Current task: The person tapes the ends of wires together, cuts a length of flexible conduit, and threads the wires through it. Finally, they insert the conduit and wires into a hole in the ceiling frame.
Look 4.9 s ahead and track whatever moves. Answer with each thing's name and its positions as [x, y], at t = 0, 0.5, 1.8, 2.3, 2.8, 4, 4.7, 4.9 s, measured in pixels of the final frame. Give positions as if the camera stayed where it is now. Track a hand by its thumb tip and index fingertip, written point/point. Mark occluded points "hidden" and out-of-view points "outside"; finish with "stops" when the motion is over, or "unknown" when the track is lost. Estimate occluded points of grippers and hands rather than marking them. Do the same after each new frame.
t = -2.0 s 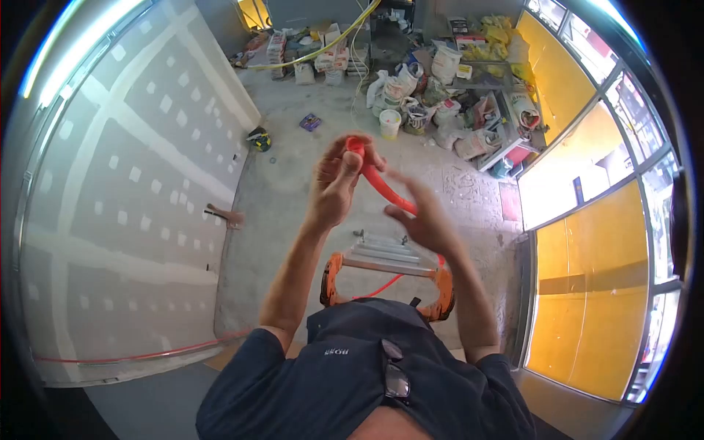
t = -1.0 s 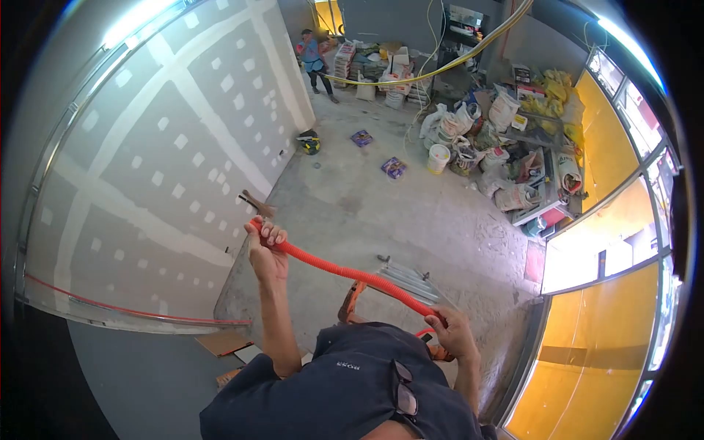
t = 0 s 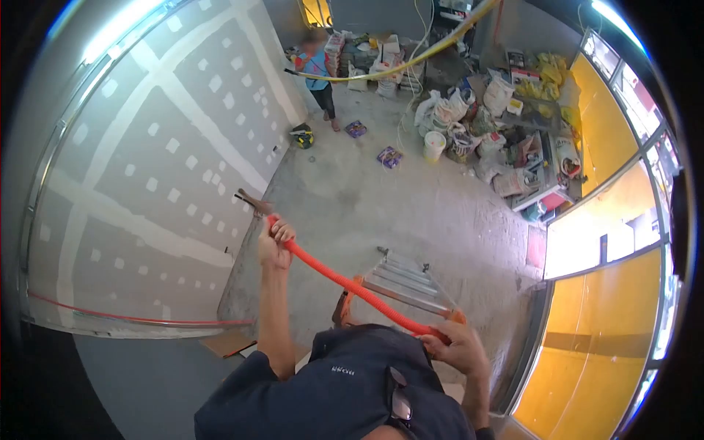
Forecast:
orange corrugated flexible conduit: [361, 291] [412, 306] [468, 260] [473, 260] [461, 275] [430, 312] [447, 325] [451, 326]
small orange conduit connector: hidden hidden hidden hidden [418, 217] hidden [376, 220] [384, 217]
left hand: [261, 218]/[270, 216] [324, 184]/[334, 191] [405, 160]/[397, 145] [424, 194]/[428, 188] [429, 219]/[434, 219] [412, 210]/[423, 209] [403, 227]/[394, 210] [411, 230]/[403, 217]
right hand: [426, 340]/[430, 330] [472, 302]/[476, 295] [472, 268]/[465, 265] [478, 270]/[470, 267] [467, 284]/[457, 285] [406, 230]/[416, 200] [422, 254]/[421, 220] [423, 250]/[418, 222]

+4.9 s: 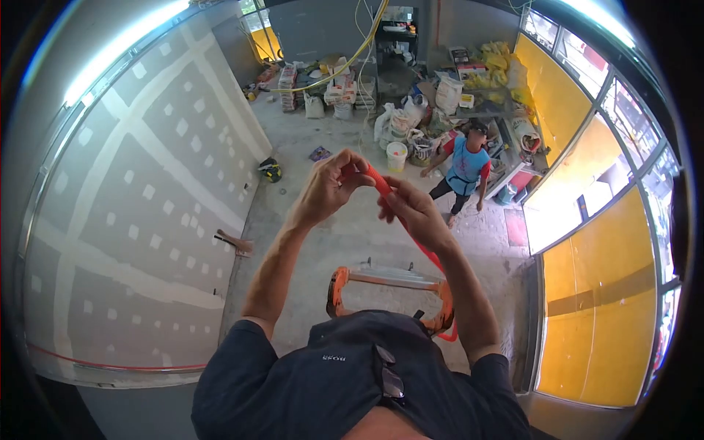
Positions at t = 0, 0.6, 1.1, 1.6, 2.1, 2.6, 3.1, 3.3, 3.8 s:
orange corrugated flexible conduit: [431, 256] [402, 182] [396, 187] [417, 185] [467, 246] [405, 160] [481, 167] [526, 102] hidden
small orange conduit connector: [349, 170] [360, 166] [360, 154] [382, 170] [378, 185] [341, 127] [278, 42] outside hidden
bundle of yellow wires: [367, 42] [367, 42] [367, 42] [367, 42] [367, 42] [367, 42] [367, 42] [367, 42] outside
left hand: [372, 177]/[363, 167] [367, 158]/[366, 148] [346, 145]/[355, 132] [389, 179]/[384, 158] [376, 194]/[385, 180] [378, 164]/[375, 148] [310, 32]/[296, 43] outside unknown
right hand: [386, 193]/[378, 176] [403, 185]/[397, 184] [390, 188]/[394, 173] [390, 182]/[400, 167] [393, 199]/[392, 189] [385, 157]/[386, 150] [398, 0]/[418, 0] unknown

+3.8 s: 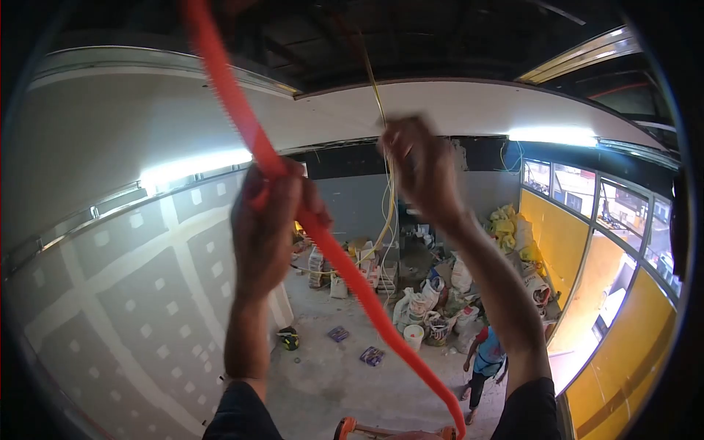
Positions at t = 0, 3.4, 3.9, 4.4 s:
orange corrugated flexible conduit: [336, 255] hidden hidden [287, 211]
small orange conduit connector: [257, 196] hidden hidden [181, 60]

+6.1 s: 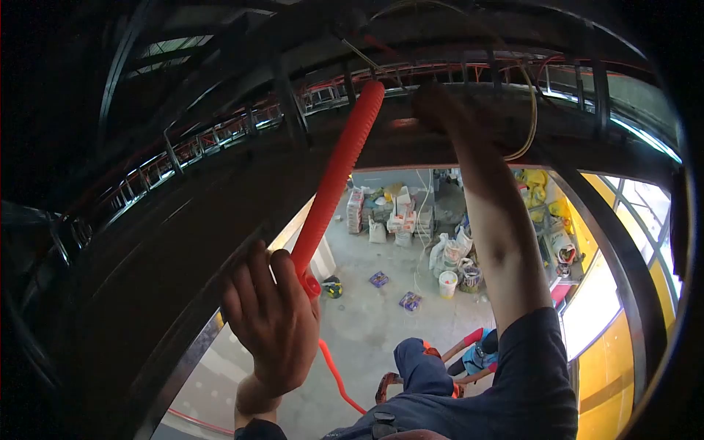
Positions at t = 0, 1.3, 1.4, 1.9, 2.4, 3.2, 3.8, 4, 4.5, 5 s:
orange corrugated flexible conduit: [309, 236] [304, 254] [303, 254] [303, 256] [302, 255] [310, 248] [308, 252] [306, 253] [307, 255] [314, 232]
bundle of yellow wires: [533, 115] [511, 99] [508, 98] [513, 94] [517, 94] [509, 87] [513, 63] [510, 65] [504, 71] [264, 5]
left hand: [293, 273]/[281, 260] [291, 281]/[274, 267] [289, 280]/[273, 266] [285, 289]/[270, 271] [283, 286]/[271, 267] [296, 281]/[274, 266] [293, 288]/[277, 270] [289, 291]/[272, 271] [290, 286]/[278, 278] [301, 277]/[287, 254]
right hand: [417, 110]/[420, 105] [408, 86]/[415, 87] [405, 81]/[411, 84] [408, 82]/[410, 77] [412, 77]/[411, 71] [367, 54]/[362, 39] [330, 40]/[346, 24] [321, 37]/[357, 3] outside unknown

